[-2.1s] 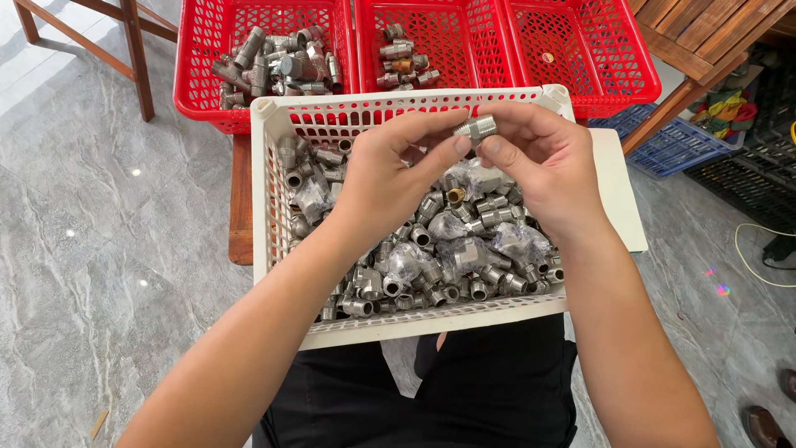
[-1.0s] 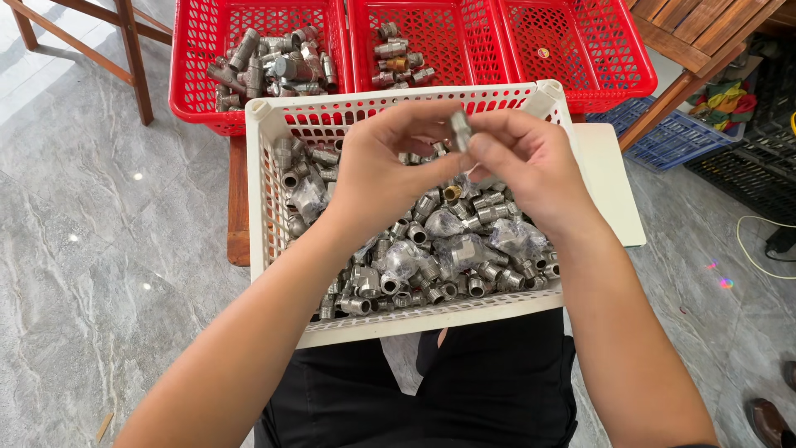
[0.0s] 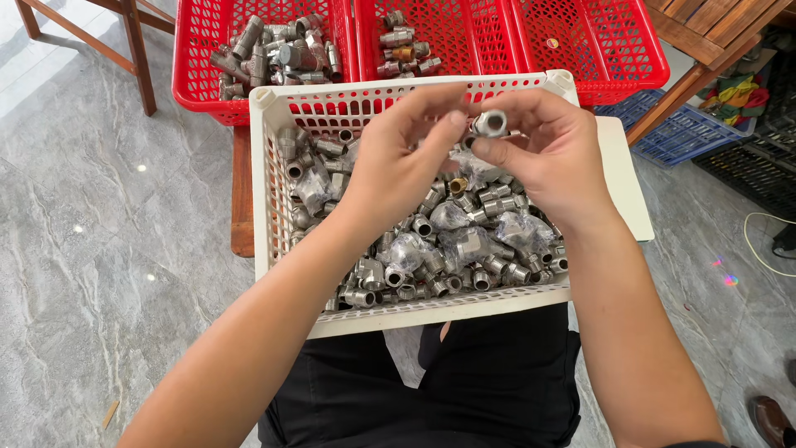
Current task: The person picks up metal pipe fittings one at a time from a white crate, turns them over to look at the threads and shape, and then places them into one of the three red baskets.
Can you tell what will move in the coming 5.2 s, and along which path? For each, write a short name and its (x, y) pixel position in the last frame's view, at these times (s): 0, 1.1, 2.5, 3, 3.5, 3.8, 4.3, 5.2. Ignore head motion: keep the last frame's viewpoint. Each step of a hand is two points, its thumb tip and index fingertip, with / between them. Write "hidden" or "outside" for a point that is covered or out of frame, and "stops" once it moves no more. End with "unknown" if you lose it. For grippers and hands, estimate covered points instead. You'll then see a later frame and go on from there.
short steel hex pipe fitting: (490, 124) (477, 128) (466, 47) (448, 16) (428, 71) stops
plastic-wrapped metal fitting: (479, 168) (479, 168) (479, 168) (479, 168) (479, 168) (493, 167) (484, 131) (472, 138)
left hand: (462, 128)/(469, 89) (490, 159)/(475, 107) (462, 61)/(467, 27) (451, 19)/(443, 9) (463, 118)/(473, 74) (466, 188)/(478, 146) (487, 144)/(484, 133) (483, 160)/(463, 110)
right hand: (472, 147)/(488, 110) (491, 125)/(495, 112) (488, 88)/(492, 45) (452, 25)/(443, 2) (465, 52)/(456, 47) (512, 167)/(494, 149) (504, 134)/(485, 108) (493, 138)/(474, 114)

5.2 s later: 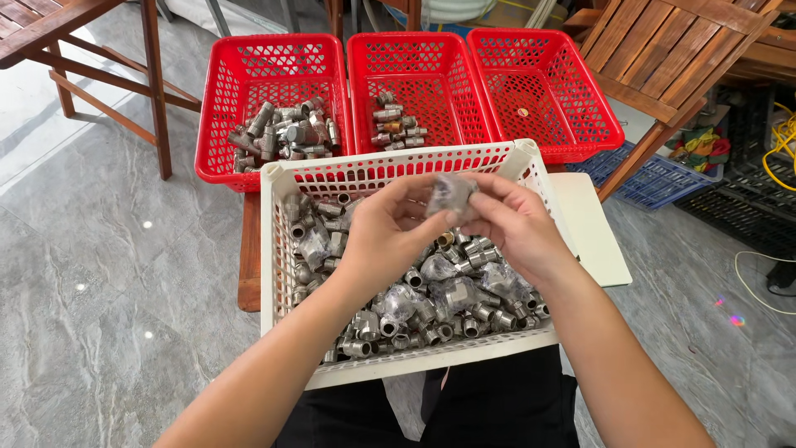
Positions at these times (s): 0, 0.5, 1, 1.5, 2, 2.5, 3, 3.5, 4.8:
plastic-wrapped metal fitting: (451, 198) (451, 200) (457, 197) (463, 193) (461, 200) (461, 200) (464, 199) (382, 147) (305, 140)
left hand: (458, 219)/(440, 178) (455, 221)/(438, 163) (452, 219)/(441, 155) (451, 209)/(441, 175) (465, 228)/(457, 212) (477, 215)/(450, 199) (444, 217)/(465, 173) (364, 153)/(361, 130) (430, 198)/(436, 185)
right hand: (467, 199)/(451, 179) (455, 218)/(467, 189) (458, 211)/(461, 186) (499, 189)/(480, 172) (478, 202)/(462, 176) (453, 223)/(463, 186) (453, 226)/(452, 185) (393, 159)/(387, 122) (438, 170)/(431, 166)

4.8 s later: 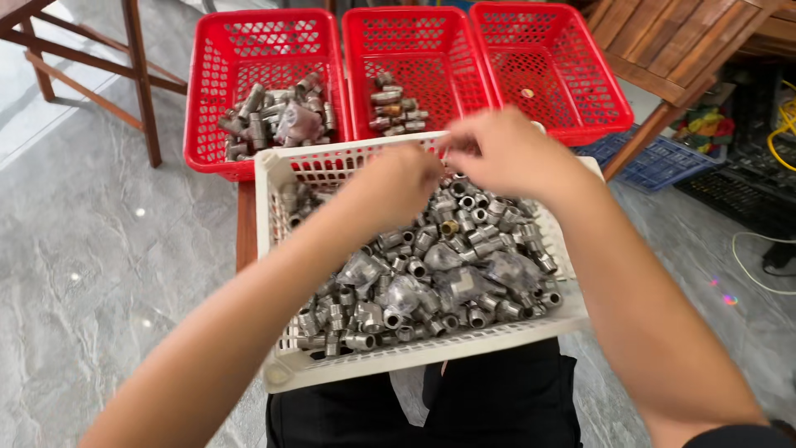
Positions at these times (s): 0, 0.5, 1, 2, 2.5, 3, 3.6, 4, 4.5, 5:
threaded steel adapter with wide collar: hidden (445, 209) (452, 163) (462, 166) (468, 167) stops
left hand: (436, 186)/(442, 171) (419, 222)/(412, 219) (449, 176)/(451, 154) (446, 183)/(451, 148) (457, 184)/(454, 153) (459, 187)/(460, 161) (474, 198)/(460, 182) (472, 193)/(462, 160) (447, 183)/(453, 142) (479, 194)/(465, 148)
right hand: (446, 156)/(438, 152) (448, 222)/(443, 199) (465, 163)/(467, 158) (479, 173)/(475, 156) (481, 174)/(478, 155) (483, 172)/(481, 154) (468, 183)/(468, 153) (464, 192)/(467, 165) (467, 188)/(475, 159) (468, 192)/(471, 159)

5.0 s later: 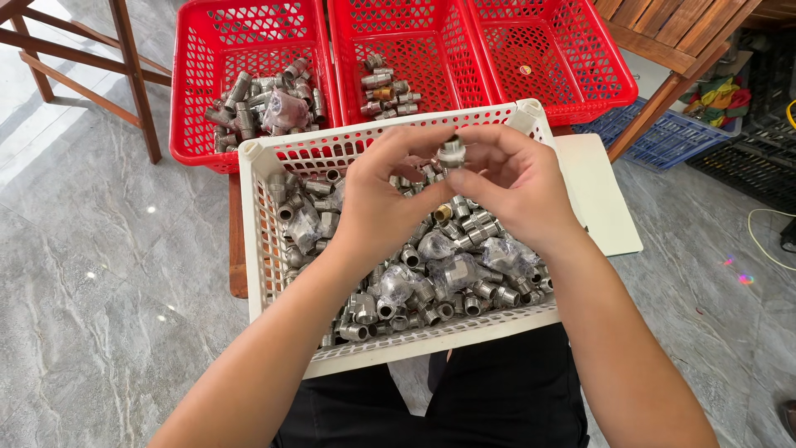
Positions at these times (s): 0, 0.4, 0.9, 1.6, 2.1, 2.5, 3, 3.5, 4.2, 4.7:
threaded steel adapter with wide collar: (451, 153) (456, 160) (454, 156) (450, 162) (452, 149) (434, 112) (403, 61) (404, 80) (401, 92) (401, 92)
left hand: (462, 177)/(446, 129) (461, 177)/(449, 145) (428, 173)/(432, 121) (462, 182)/(431, 154) (446, 164)/(435, 137) (427, 115)/(425, 95) (393, 77)/(398, 58) (389, 75)/(396, 79) (392, 188)/(390, 184) (400, 196)/(387, 185)
right hand: (452, 176)/(456, 141) (443, 173)/(451, 142) (447, 179)/(452, 143) (463, 150)/(454, 160) (469, 146)/(460, 137) (433, 127)/(437, 90) (409, 84)/(404, 63) (410, 92)/(404, 77) (423, 189)/(419, 184) (419, 200)/(419, 193)

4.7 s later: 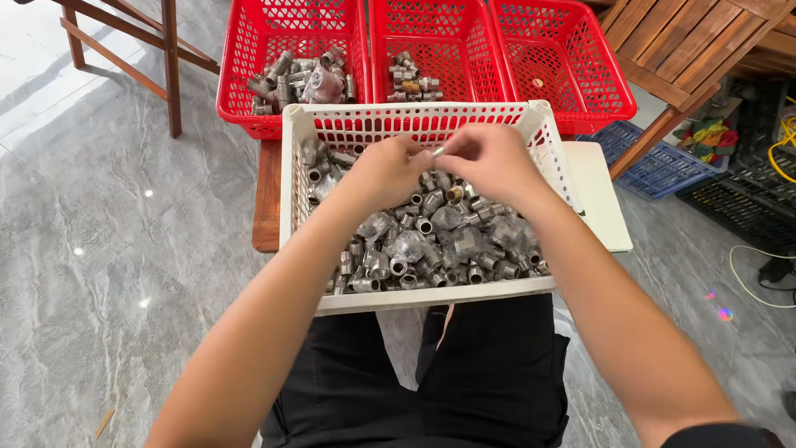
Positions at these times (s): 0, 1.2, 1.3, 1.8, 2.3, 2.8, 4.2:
double-threaded steel hex nipple: (434, 153) (470, 160) (470, 163) (469, 163) (469, 163) (471, 165) (471, 170)
left hand: (424, 165)/(412, 158) (458, 161)/(458, 148) (460, 164)/(460, 152) (460, 165)/(460, 150) (461, 167)/(460, 150) (462, 169)/(462, 150) (470, 188)/(465, 146)
right hand: (441, 170)/(441, 165) (474, 173)/(476, 152) (472, 177)/(476, 153) (471, 178)/(472, 153) (471, 177)/(474, 154) (474, 180)/(478, 155) (481, 172)/(477, 154)

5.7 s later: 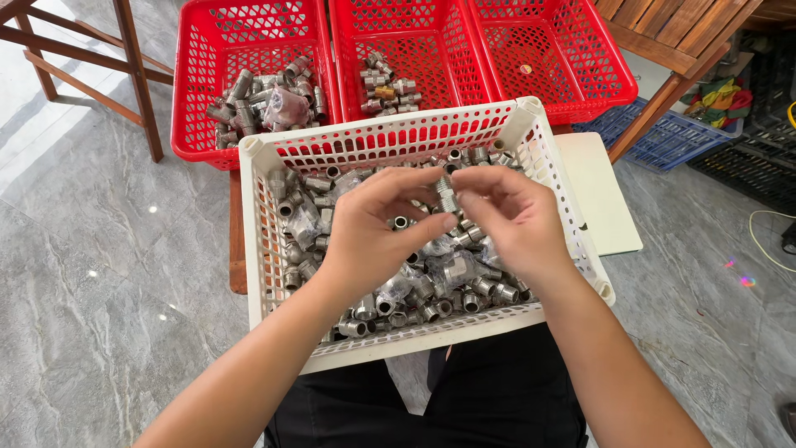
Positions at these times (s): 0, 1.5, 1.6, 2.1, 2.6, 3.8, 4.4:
double-threaded steel hex nipple: (446, 195) (451, 187) (452, 184) (444, 162) (409, 47) hidden hidden
left hand: (453, 218)/(440, 171) (439, 199)/(438, 172) (438, 202)/(436, 173) (436, 172)/(432, 146) (404, 58)/(404, 36) (382, 197)/(383, 198) (371, 198)/(373, 204)
right hand: (455, 204)/(451, 178) (461, 195)/(452, 173) (460, 195)/(454, 175) (457, 163)/(451, 144) (415, 55)/(410, 29) (408, 187)/(399, 187) (411, 185)/(401, 168)

